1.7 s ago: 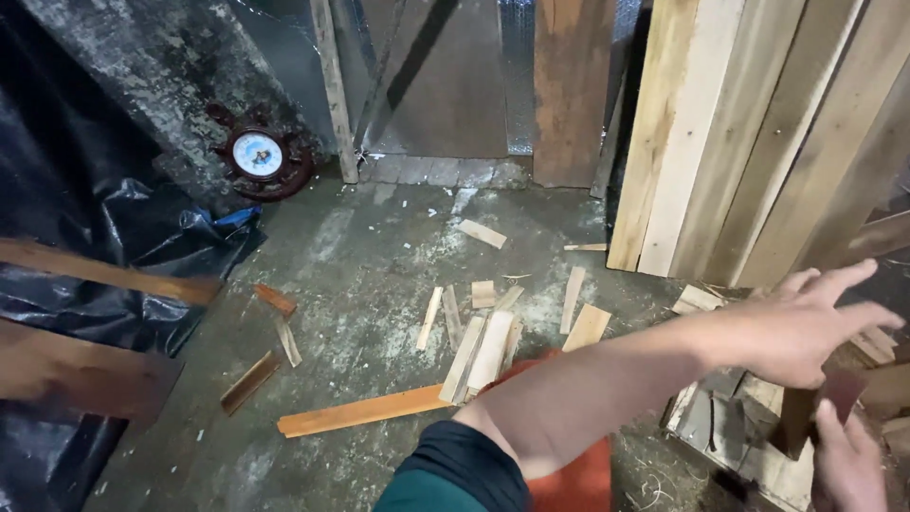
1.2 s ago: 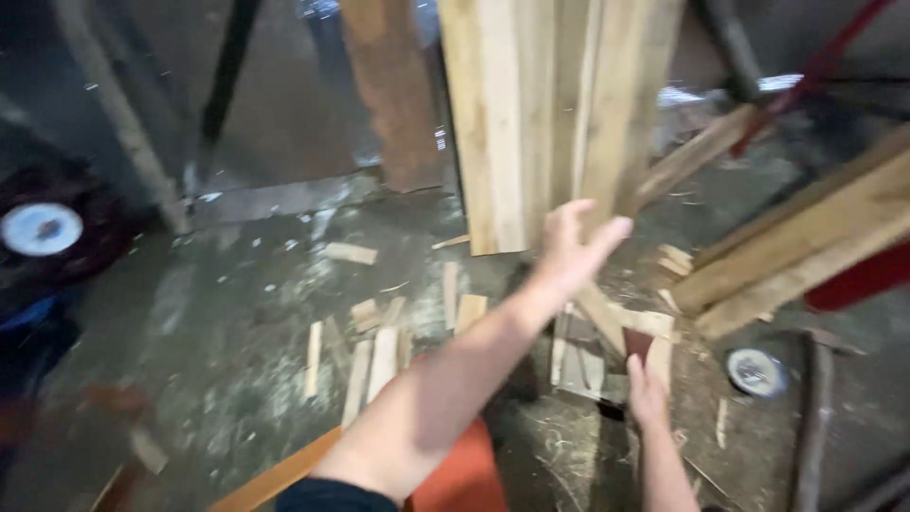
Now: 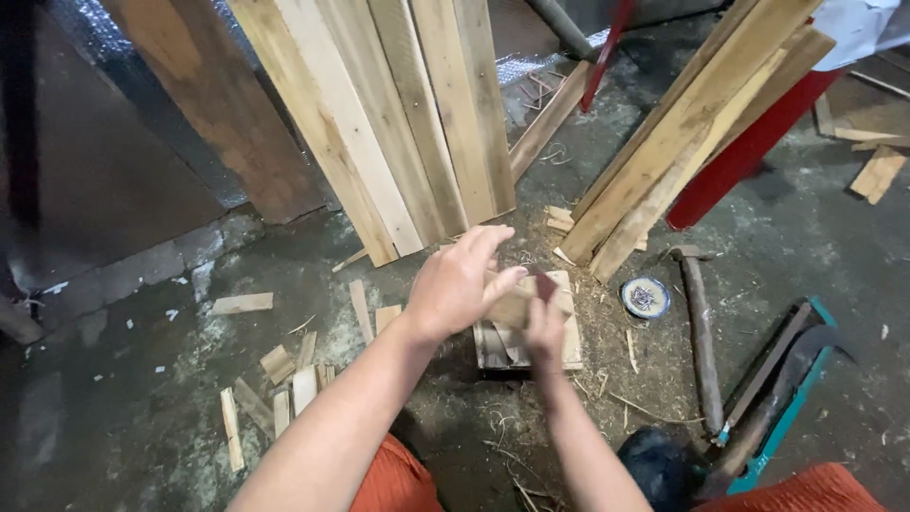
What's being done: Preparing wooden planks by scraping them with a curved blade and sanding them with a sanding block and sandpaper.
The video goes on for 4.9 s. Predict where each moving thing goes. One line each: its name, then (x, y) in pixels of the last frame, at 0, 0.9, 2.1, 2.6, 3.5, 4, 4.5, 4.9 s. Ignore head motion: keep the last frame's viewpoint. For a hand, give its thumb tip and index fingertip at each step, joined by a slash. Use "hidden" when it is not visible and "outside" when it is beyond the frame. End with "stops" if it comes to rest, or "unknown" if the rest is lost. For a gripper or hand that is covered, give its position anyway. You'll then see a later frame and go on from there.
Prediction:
short wooden plank: (512, 302) (497, 304) (474, 282) (465, 287) (494, 279) (505, 282) (517, 293) (479, 282)
piece of sandpaper, red with white back: (543, 286) (542, 302) (518, 279) (513, 279) (591, 276) (453, 296) (472, 287) (585, 274)
left hand: (518, 269)/(513, 235) (500, 271)/(482, 241) (420, 244)/(428, 240) (398, 236)/(406, 239) (430, 249)/(442, 241) (427, 215)/(459, 242) (457, 230)/(471, 258) (420, 235)/(432, 240)
right hand: (520, 302)/(536, 290) (522, 317)/(527, 292) (520, 310)/(512, 275) (519, 309)/(504, 275) (585, 278)/(588, 255) (459, 315)/(436, 284) (469, 311)/(443, 279) (590, 311)/(572, 264)

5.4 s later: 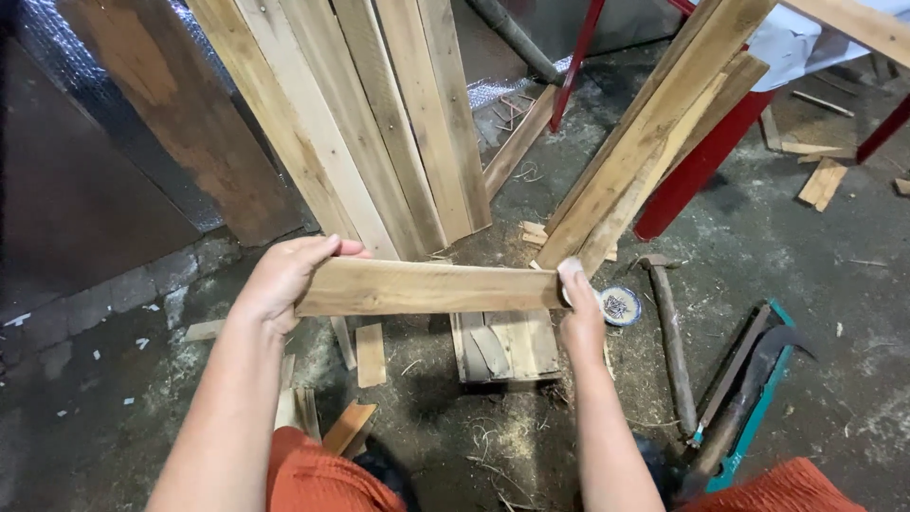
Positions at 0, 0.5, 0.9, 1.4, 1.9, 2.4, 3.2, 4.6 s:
short wooden plank: (431, 287) (473, 286) (451, 278) (421, 320) (437, 303) (436, 299) (343, 229) (403, 169)
piece of sandpaper, red with white back: (570, 279) (441, 302) (540, 274) (514, 297) (535, 271) (497, 285) (524, 299) (583, 287)
left hand: (343, 237)/(357, 243) (402, 246)/(422, 257) (351, 224)/(369, 241) (360, 353)/(399, 315) (369, 273)/(383, 253) (383, 261)/(393, 253) (344, 188)/(342, 179) (663, 156)/(627, 114)
right hand: (562, 303)/(562, 265) (451, 319)/(430, 295) (544, 294)/(531, 267) (528, 307)/(508, 296) (533, 293)/(524, 263) (492, 309)/(477, 285) (535, 312)/(532, 297) (595, 299)/(600, 292)

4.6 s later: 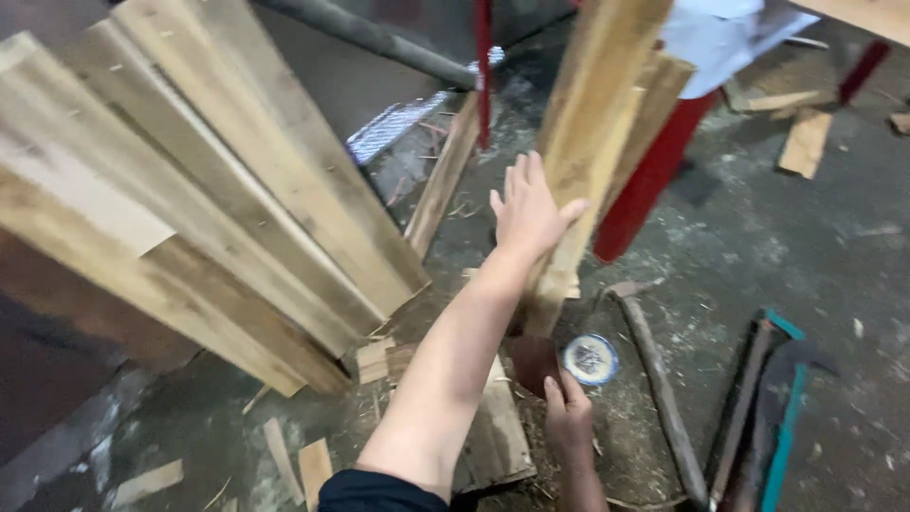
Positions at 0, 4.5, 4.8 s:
long yellowish wooden plank: (586, 128) (404, 468) (370, 432)
piece of sandpaper, red with white back: (533, 363) (451, 393) (388, 471)
left hand: (582, 203)/(527, 154) outside/(64, 445) outside
right hand: (549, 380)/(556, 361) (457, 421)/(458, 409) (386, 502)/(388, 451)

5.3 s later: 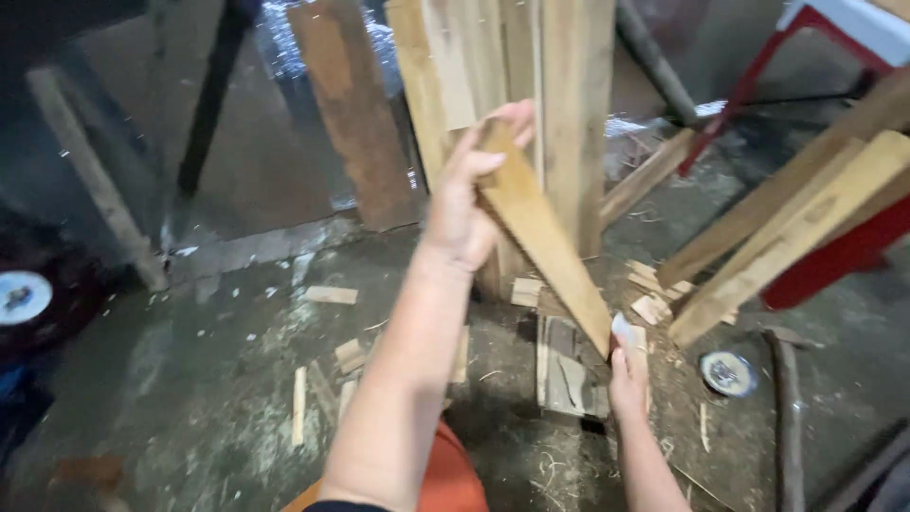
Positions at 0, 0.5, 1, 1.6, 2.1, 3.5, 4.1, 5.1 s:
long yellowish wooden plank: (547, 242) (543, 247) (547, 253) (539, 253) (566, 257) (543, 248) (560, 249) (552, 259)
piece of sandpaper, red with white back: (624, 336) (573, 291) (589, 275) (546, 232) (591, 244) (583, 302) (603, 277) (548, 196)
left hand: (507, 162)/(513, 103) (459, 167)/(479, 119) (457, 183)/(469, 111) (444, 151)/(454, 112) (487, 195)/(511, 117) (461, 167)/(479, 117) (472, 176)/(506, 128) (475, 166)/(478, 150)
right hand: (618, 343)/(629, 328) (565, 330)/(563, 304) (576, 304)/(572, 284) (538, 273)/(533, 243) (573, 279)/(567, 247) (564, 336)/(575, 305) (592, 324)/(599, 293) (547, 271)/(551, 216)

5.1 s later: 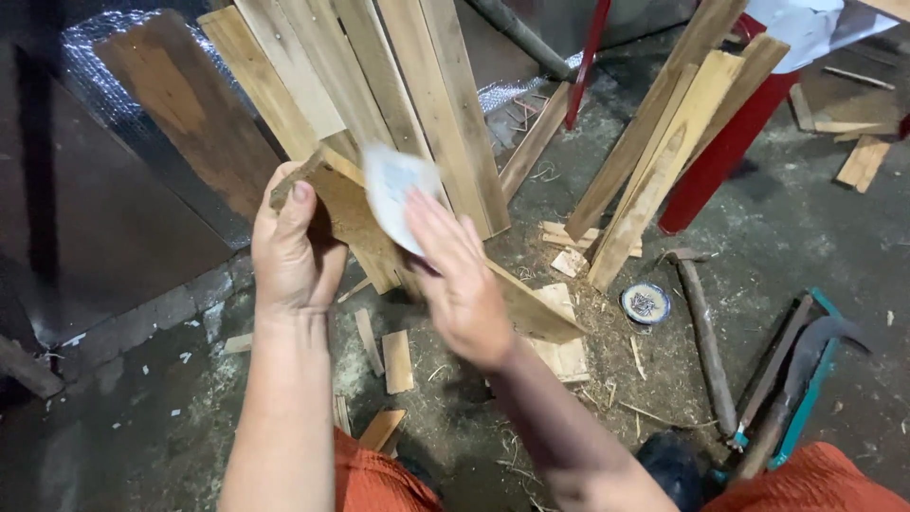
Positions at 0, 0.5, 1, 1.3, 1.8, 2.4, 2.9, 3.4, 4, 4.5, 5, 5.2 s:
long yellowish wooden plank: (427, 256) (386, 258) (409, 284) (381, 274) (404, 266) (401, 275) (383, 282) (408, 283) (368, 289) (364, 273) (370, 280) (358, 275)
piece of sandpaper, red with white back: (400, 193) (524, 301) (345, 233) (524, 318) (392, 210) (408, 220) (538, 295) (525, 297) (540, 332) (464, 300) stops
left hand: (309, 181)/(312, 162) (210, 186)/(266, 134) (195, 200)/(256, 130) (232, 194)/(239, 151) (271, 226)/(297, 140) (254, 266)/(311, 171) (211, 257)/(258, 208) (252, 208)/(282, 166) (204, 204)/(220, 194) (201, 210)/(212, 191) (259, 231)/(230, 202) (190, 209)/(208, 192)
right hand: (421, 271)/(410, 213) (519, 320)/(531, 308) (372, 288)/(346, 252) (523, 342)/(523, 328) (405, 277)/(387, 228) (433, 280)/(418, 246) (541, 306)/(528, 293) (526, 322)/(530, 319) (537, 347)/(536, 336) (470, 337)/(461, 310) stops

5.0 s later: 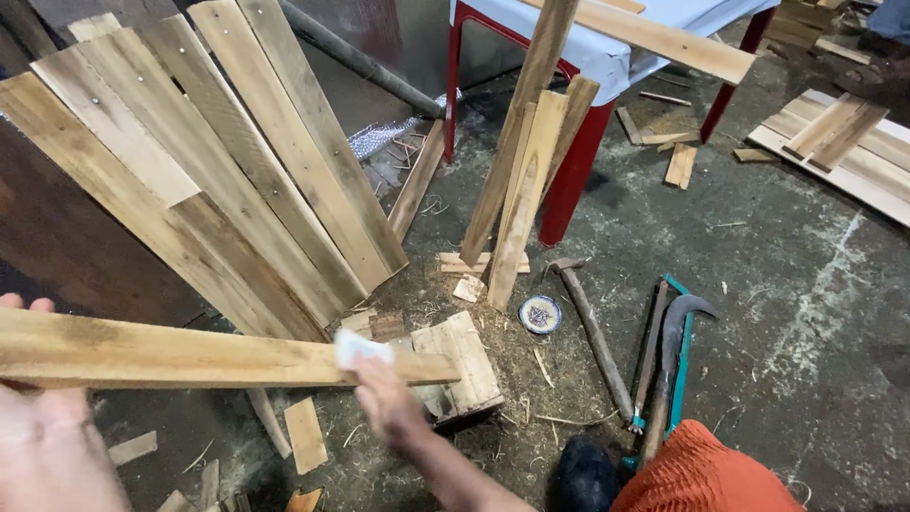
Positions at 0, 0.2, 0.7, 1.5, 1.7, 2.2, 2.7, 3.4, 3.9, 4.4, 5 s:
long yellowish wooden plank: (227, 360) (221, 354) (229, 327) (235, 317) (231, 320) (247, 309) (233, 314) (248, 315) (240, 323) (253, 326) (256, 323)
piece of sandpaper, red with white back: (363, 351) (358, 348) (352, 332) (355, 331) (420, 348) (362, 327) (404, 329) (451, 358) (417, 337) (361, 326) (361, 321)
left hand: (59, 333)/(10, 305) outside outside/(37, 250) (56, 328)/(150, 247) (55, 333)/(153, 258) (165, 316)/(228, 256) (169, 295)/(228, 277) (222, 291)/(253, 281) (31, 332)/(131, 251) (41, 329)/(141, 241) (63, 329)/(153, 237)
right hand: (365, 386)/(359, 371) (373, 385)/(357, 364) (361, 374)/(355, 341) (372, 375)/(364, 344) (428, 372)/(429, 352) (383, 367)/(373, 340) (401, 358)/(390, 344) (443, 371)/(439, 365) (416, 358)/(402, 354) (375, 368)/(364, 336) (368, 362)/(361, 330)

